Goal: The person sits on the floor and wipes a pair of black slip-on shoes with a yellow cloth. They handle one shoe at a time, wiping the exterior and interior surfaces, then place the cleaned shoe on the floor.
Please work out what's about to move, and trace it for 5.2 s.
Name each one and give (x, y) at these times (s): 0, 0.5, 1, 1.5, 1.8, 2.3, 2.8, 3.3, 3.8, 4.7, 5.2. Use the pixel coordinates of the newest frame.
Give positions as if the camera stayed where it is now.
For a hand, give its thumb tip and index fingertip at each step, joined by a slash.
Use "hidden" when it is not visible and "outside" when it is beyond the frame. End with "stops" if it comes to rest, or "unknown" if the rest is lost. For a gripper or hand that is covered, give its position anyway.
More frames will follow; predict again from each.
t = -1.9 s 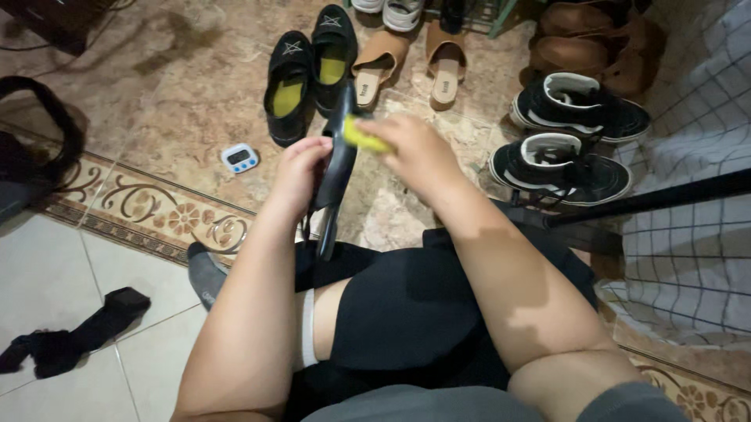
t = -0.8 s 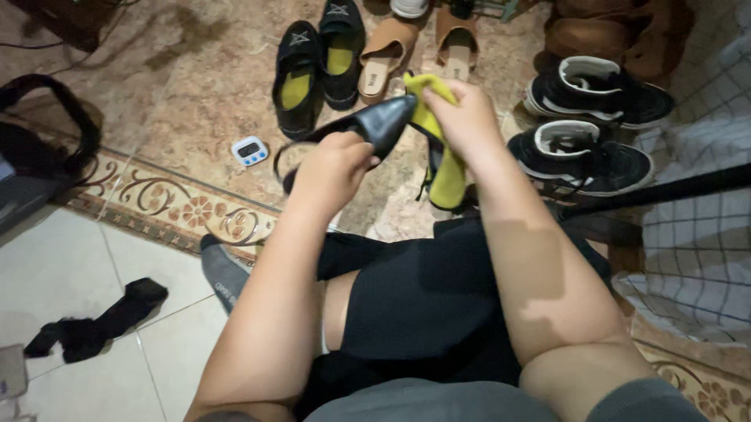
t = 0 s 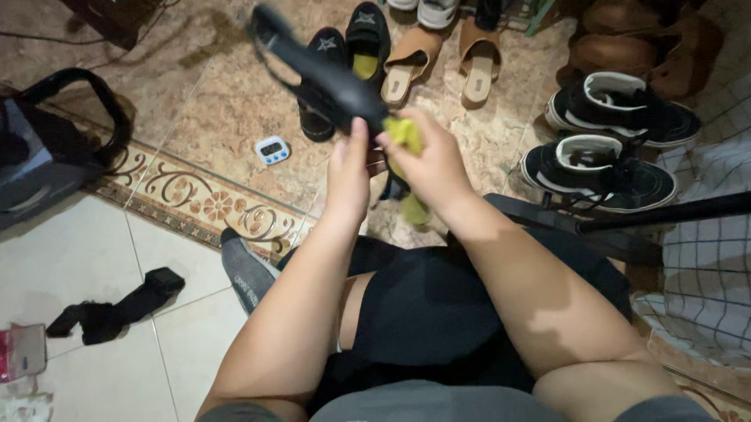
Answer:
black pointed slingback shoe: (325, 80) (296, 82) (431, 85) (404, 78) (415, 104) (405, 89) (369, 71) (367, 81) (411, 92) (404, 92) (405, 99)
yellow cloth with gray backing: (407, 158) (437, 164) (434, 130) (387, 168) (456, 113) (448, 133) (416, 164) (406, 143) (419, 127) (402, 168) (390, 154)
left hand: (356, 125)/(377, 129) (361, 127)/(353, 136) (401, 176)/(392, 159) (391, 160)/(390, 157) (403, 170)/(389, 158) (391, 166)/(365, 127) (388, 143)/(367, 123) (395, 152)/(398, 150) (404, 166)/(391, 154) (397, 162)/(382, 151) (397, 166)/(376, 156)
right hand: (385, 137)/(399, 113) (423, 122)/(423, 107) (431, 123)/(422, 97) (389, 169)/(372, 148) (451, 106)/(446, 85) (436, 118)/(431, 98) (406, 135)/(413, 120) (410, 151)/(391, 118) (434, 141)/(402, 104) (408, 162)/(376, 136) (403, 165)/(375, 147)

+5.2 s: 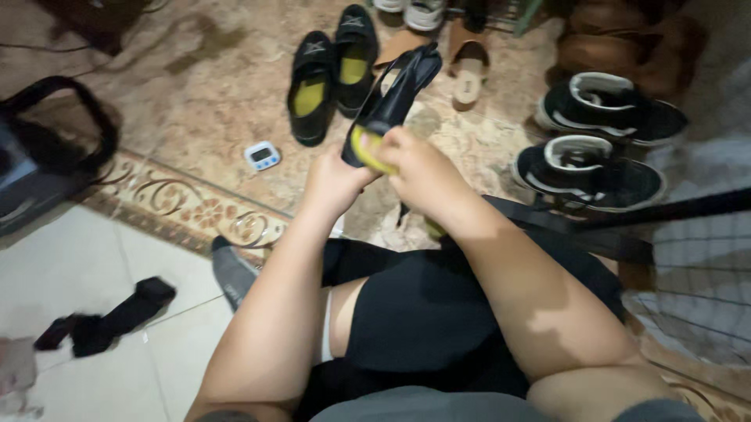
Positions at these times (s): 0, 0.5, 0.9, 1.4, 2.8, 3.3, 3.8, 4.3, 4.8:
black pointed slingback shoe: (392, 101) (406, 113) (389, 97) (387, 90) (412, 124) (410, 119) (425, 99) (428, 100) (409, 92)
yellow cloth with gray backing: (378, 157) (417, 129) (398, 124) (396, 170) (444, 153) (423, 165) (381, 183) (407, 138) (427, 181)
left hand: (385, 168)/(365, 159) (397, 175)/(373, 147) (383, 160)/(344, 122) (378, 160)/(336, 107) (385, 177)/(369, 116) (386, 175)/(363, 114) (384, 165)/(362, 119) (389, 172)/(369, 118) (377, 166)/(347, 106)
right hand: (392, 167)/(362, 150) (418, 138)/(400, 119) (416, 139)/(381, 115) (404, 156)/(375, 121) (442, 119)/(427, 81) (431, 127)/(409, 93) (384, 166)/(356, 137) (411, 147)/(389, 116) (416, 139)/(397, 123)

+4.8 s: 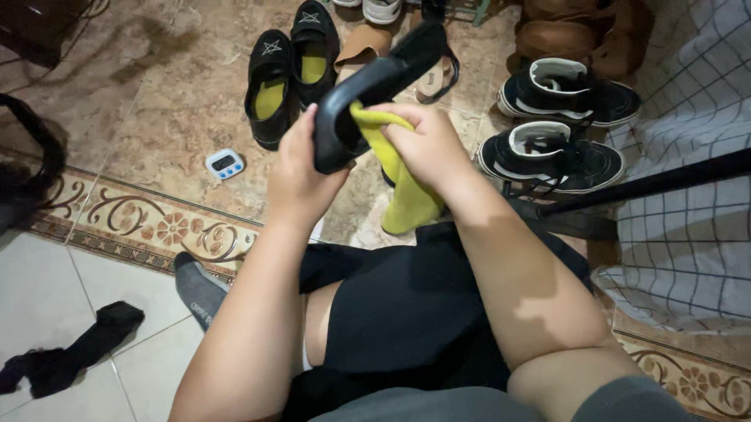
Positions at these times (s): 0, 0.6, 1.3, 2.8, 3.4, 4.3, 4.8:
black pointed slingback shoe: (375, 84) (414, 123) (330, 80) (380, 125) (339, 92) (357, 100) (364, 117)
yellow cloth with gray backing: (401, 176) (408, 214) (446, 124) (397, 189) (440, 123) (420, 134) (433, 118)
left hand: (349, 164)/(312, 103) (359, 183)/(357, 122) (328, 152)/(280, 100) (356, 183)/(335, 123) (322, 155)/(292, 115) (343, 164)/(305, 110) (350, 172)/(322, 116)
right hand: (387, 133)/(366, 117) (379, 187)/(373, 185) (462, 75)/(462, 40) (393, 146)/(371, 133) (456, 78)/(451, 51) (421, 95)/(412, 72) (442, 100)/(420, 81)

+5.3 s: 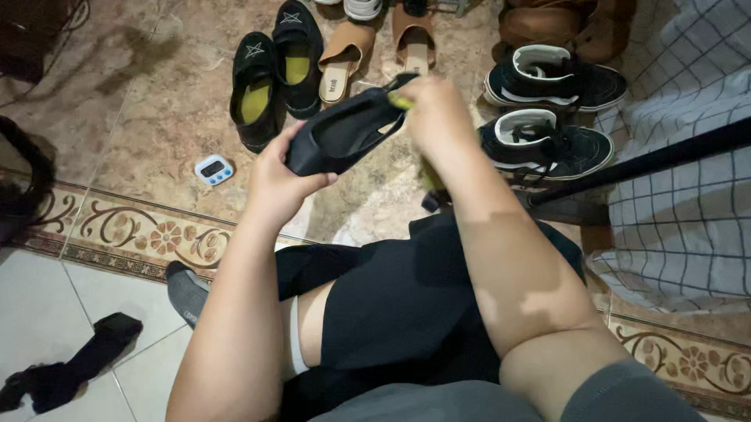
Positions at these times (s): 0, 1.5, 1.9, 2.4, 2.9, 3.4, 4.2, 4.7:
black pointed slingback shoe: (350, 127) (343, 120) (354, 122) (348, 122) (332, 73) (354, 104) (379, 125) (324, 106)
yellow cloth with gray backing: (411, 117) (417, 146) (412, 157) (409, 150) (333, 113) (395, 139) (376, 176) (427, 124)
left hand: (335, 178)/(308, 124) (323, 175)/(294, 123) (330, 178)/(299, 129) (325, 177)/(298, 127) (312, 142)/(323, 139) (329, 156)/(331, 159) (343, 176)/(337, 166) (296, 156)/(290, 140)
right hand: (418, 108)/(397, 92) (421, 94)/(403, 70) (424, 107)/(397, 87) (426, 102)/(416, 87) (354, 124)/(318, 106) (393, 104)/(358, 69) (351, 164)/(321, 143) (426, 101)/(421, 88)

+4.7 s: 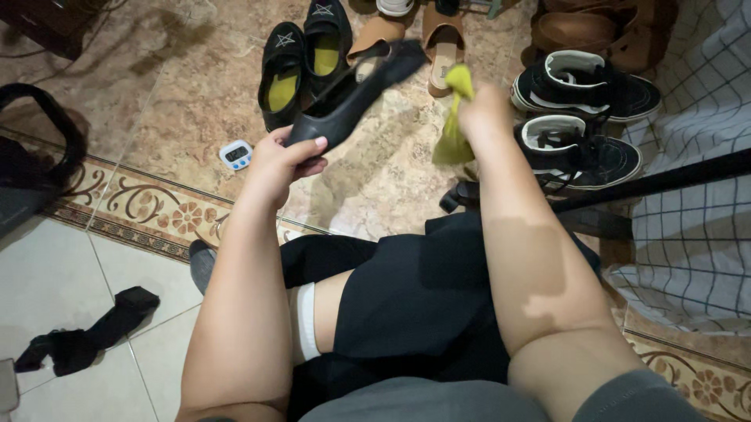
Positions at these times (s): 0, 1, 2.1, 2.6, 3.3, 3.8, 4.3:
black pointed slingback shoe: (352, 98) (380, 125) outside stops
yellow cloth with gray backing: (454, 123) (368, 176) (378, 169) (377, 168) (372, 188) (386, 202) (410, 108)
black loafer with star emblem: (326, 42) (326, 42) (326, 42) (326, 42) (334, 81) (330, 111) (338, 123)
left hand: (322, 145)/(317, 129) (330, 155)/(320, 116) (366, 186)/(361, 173) (369, 190)/(362, 172) (341, 173)/(330, 160) (348, 175)/(335, 148) (340, 174)/(330, 159)
right hand: (454, 100)/(450, 87) (465, 93)/(461, 116) outside (473, 31)/(481, 34) (342, 136)/(350, 124) (392, 211)/(386, 193) (467, 77)/(463, 86)

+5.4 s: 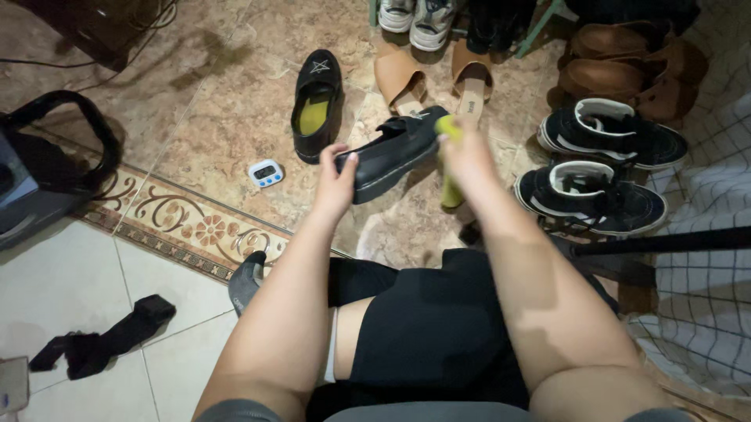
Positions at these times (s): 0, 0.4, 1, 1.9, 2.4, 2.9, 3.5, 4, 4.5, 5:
yellow cloth with gray backing: (451, 158) (383, 144) (483, 135) (443, 149) (418, 172) (408, 171) (443, 181) (453, 210) (453, 210) (455, 191)
black loafer with star emblem: (397, 152) (403, 146) (390, 159) (394, 165) (384, 168) (385, 166) (392, 162) (376, 165) (351, 153) (386, 170)
left hand: (354, 157)/(344, 147) (349, 153)/(343, 153) (343, 150)/(341, 153) (346, 160)/(340, 164) (344, 162)/(337, 166) (344, 161)/(337, 167) (346, 161)/(339, 165) (340, 155)/(332, 155) (314, 153)/(309, 153) (345, 162)/(339, 164)
right hand: (445, 135)/(454, 123) (380, 189)/(363, 166) (502, 105)/(498, 87) (440, 160)/(440, 146) (431, 148)/(423, 139) (409, 149)/(422, 147) (435, 176)/(444, 155) (364, 344)/(360, 340) (365, 307)/(366, 295) (446, 200)/(463, 173)

